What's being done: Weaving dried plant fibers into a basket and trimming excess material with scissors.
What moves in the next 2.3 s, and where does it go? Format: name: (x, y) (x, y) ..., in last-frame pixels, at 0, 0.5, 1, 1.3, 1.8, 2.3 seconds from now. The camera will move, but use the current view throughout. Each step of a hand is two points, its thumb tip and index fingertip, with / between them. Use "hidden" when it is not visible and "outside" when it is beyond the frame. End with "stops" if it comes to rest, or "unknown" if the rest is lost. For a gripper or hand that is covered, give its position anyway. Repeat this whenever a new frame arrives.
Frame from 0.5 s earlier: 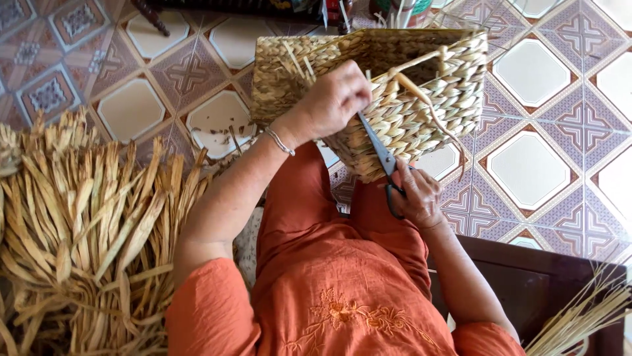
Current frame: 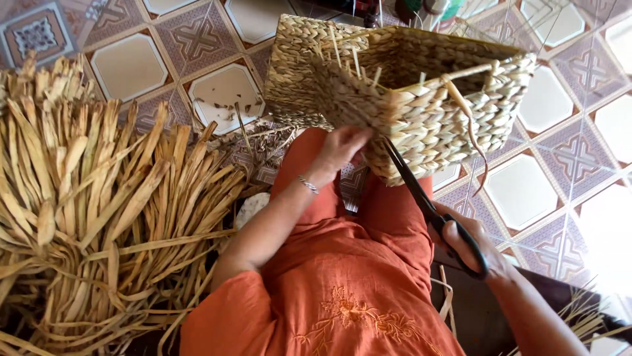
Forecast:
black-handled scissors: (431, 211) (407, 186) (407, 179) (423, 175) (426, 167) (451, 177)
left hand: (370, 133)/(366, 141) (369, 134)/(374, 139) (364, 130)/(370, 136) (370, 97)/(373, 104) (372, 101)/(375, 107) (358, 127)/(353, 117)
right hand: (448, 224)/(430, 202) (421, 176)/(420, 224) (415, 174)/(417, 202) (440, 175)/(419, 195) (439, 160)/(417, 170) (438, 189)/(439, 166)

